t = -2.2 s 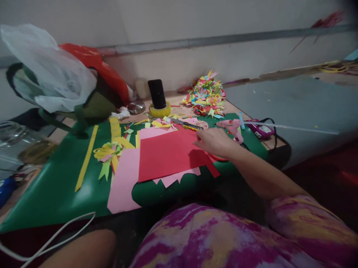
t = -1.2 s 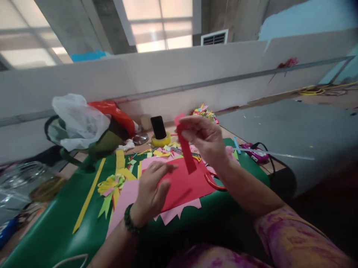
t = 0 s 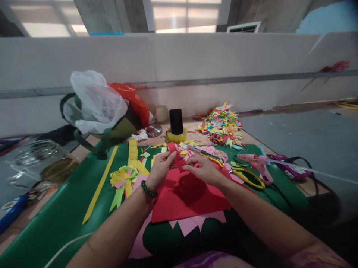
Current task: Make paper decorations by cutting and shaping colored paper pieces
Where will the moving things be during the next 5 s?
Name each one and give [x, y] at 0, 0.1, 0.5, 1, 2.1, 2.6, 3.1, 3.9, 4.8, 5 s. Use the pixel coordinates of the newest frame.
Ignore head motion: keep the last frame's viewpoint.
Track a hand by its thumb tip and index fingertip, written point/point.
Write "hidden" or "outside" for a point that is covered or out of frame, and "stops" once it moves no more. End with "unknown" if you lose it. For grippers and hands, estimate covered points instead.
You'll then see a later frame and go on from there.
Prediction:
red paper strip: [177, 156] [177, 157] [178, 157] [183, 165] [182, 166] [187, 164] [188, 172] [189, 168] [175, 152] [176, 152]
left hand: [180, 151]/[182, 155] [179, 151]/[182, 157] [179, 152]/[175, 155] [188, 170]/[185, 176] [190, 163]/[187, 167] [192, 163]/[189, 164] [188, 163]/[186, 161] [182, 161]/[177, 159] [173, 150]/[169, 149] [177, 153]/[176, 148]
right hand: [183, 166]/[186, 171] [182, 167]/[188, 171] [185, 168]/[190, 168] [187, 171]/[186, 166] [189, 156]/[191, 149] [190, 159]/[192, 147] [189, 168]/[187, 154] [232, 157]/[227, 152] [251, 190]/[245, 179] [240, 188]/[235, 181]

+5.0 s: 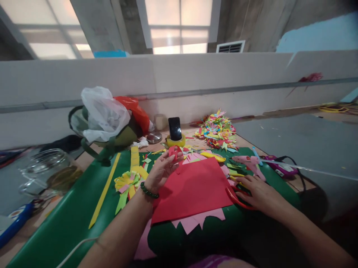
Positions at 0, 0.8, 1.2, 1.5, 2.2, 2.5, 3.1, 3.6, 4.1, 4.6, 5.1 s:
red paper strip: [176, 154] [180, 173] [177, 169] [193, 173] [191, 175] [191, 174] [192, 173] [191, 173] [186, 162] [197, 186] [199, 183]
left hand: [177, 155]/[176, 151] [173, 152]/[175, 151] [180, 155]/[181, 156] [197, 169]/[199, 178] [194, 168]/[192, 172] [194, 168]/[190, 170] [194, 169]/[193, 169] [193, 168]/[192, 169] [174, 152]/[169, 153] [198, 187]/[198, 195] [201, 184]/[196, 196]
right hand: [236, 187]/[232, 181] [190, 191]/[191, 195] [190, 196]/[199, 200] [192, 171]/[196, 162] [188, 174]/[194, 179] [188, 172]/[197, 179] [189, 174]/[197, 181] [189, 174]/[194, 180] [201, 170]/[202, 173] [203, 188]/[199, 188] [218, 178]/[218, 179]

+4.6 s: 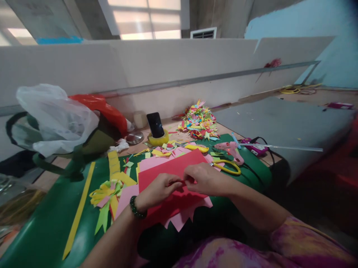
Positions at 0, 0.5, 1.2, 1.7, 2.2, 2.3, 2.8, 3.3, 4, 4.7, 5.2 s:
red paper strip: [183, 183] [184, 180] [177, 174] [171, 177] [172, 176] [174, 175] [162, 165] [157, 160] [165, 165] [173, 167] [172, 167]
scissors with red and yellow handles: [222, 167] [222, 167] [241, 181] [232, 185] [219, 191] [217, 189] [217, 171] [199, 174] [202, 167] stops
left hand: [184, 184]/[185, 191] [186, 181]/[183, 194] [181, 172]/[182, 177] [175, 167]/[178, 172] [175, 168]/[175, 177] [177, 170]/[176, 179] [168, 162]/[169, 166] [163, 157]/[161, 158] [159, 153]/[165, 163] [177, 169]/[178, 176] [174, 165]/[174, 172]
right hand: [188, 183]/[185, 185] [203, 170]/[203, 171] [249, 186]/[239, 164] unknown

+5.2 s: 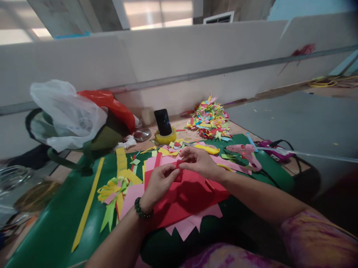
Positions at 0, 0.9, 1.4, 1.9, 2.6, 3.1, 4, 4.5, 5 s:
red paper strip: [179, 170] [175, 163] [177, 167] [174, 169] [163, 158] [165, 160] [168, 162] [172, 163] [161, 166]
scissors with red and yellow handles: [215, 176] [215, 176] [215, 176] [215, 176] [235, 181] [232, 179] [226, 178] [212, 180] [213, 172]
left hand: [181, 169]/[180, 176] [178, 165]/[173, 173] [181, 169]/[177, 160] [179, 173]/[175, 177] [167, 161]/[160, 166] [167, 165]/[162, 170] [171, 168]/[166, 173] [176, 167]/[169, 172] [165, 159]/[161, 159]
right hand: [179, 166]/[180, 158] [175, 169]/[176, 157] [180, 176]/[176, 168] [210, 172]/[204, 168] [233, 186]/[223, 160] unknown

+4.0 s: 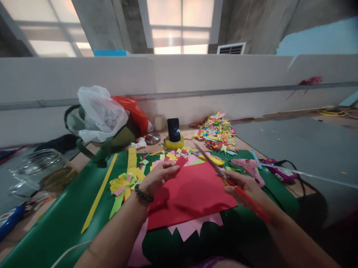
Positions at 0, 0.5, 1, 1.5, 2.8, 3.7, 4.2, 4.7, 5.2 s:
red paper strip: [180, 163] [182, 165] [170, 167] [184, 177] [186, 191] [186, 191] [183, 165] [186, 162] [189, 170]
scissors with red and yellow handles: [230, 183] [216, 186] [218, 180] stops
pink hot glue gun: [248, 167] [248, 167] [248, 167] [248, 167] [210, 188] [216, 187] [243, 159] [242, 163] [242, 163]
left hand: [182, 168]/[176, 173] [186, 168]/[178, 172] [175, 161]/[171, 161] [192, 173]/[184, 180] [182, 192]/[182, 195] [183, 192]/[182, 195] [185, 167]/[179, 168] [190, 168]/[181, 171] [191, 171]/[185, 176]
right hand: [222, 187]/[213, 178] [204, 174]/[203, 168] [203, 157]/[202, 159] [203, 191]/[205, 191] [210, 195]/[215, 203] [215, 193]/[215, 198] [238, 163]/[247, 170] [211, 175]/[202, 174] [191, 177]/[192, 180]

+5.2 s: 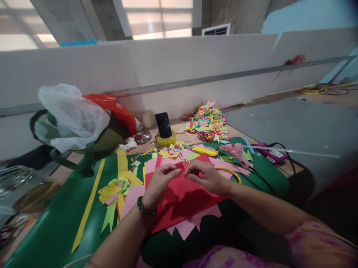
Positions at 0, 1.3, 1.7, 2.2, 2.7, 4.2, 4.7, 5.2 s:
red paper strip: [181, 168] [186, 173] [186, 173] [187, 175] [181, 169] [173, 167] [177, 170] [179, 174]
scissors with red and yellow handles: [218, 172] [218, 172] [218, 172] [218, 172] [218, 172] [229, 180] [223, 191] [223, 192]
left hand: [184, 169]/[178, 174] [185, 177]/[185, 180] [187, 175]/[184, 175] [186, 179]/[184, 175] [180, 171]/[177, 171] [173, 168]/[169, 167] [176, 173]/[172, 171] [180, 175]/[178, 174]
right hand: [184, 175]/[186, 178] [187, 172]/[189, 163] [187, 173]/[188, 164] [189, 179]/[184, 166] [227, 170]/[224, 171] [242, 229]/[223, 172] [232, 233]/[212, 184] [227, 224]/[213, 189]

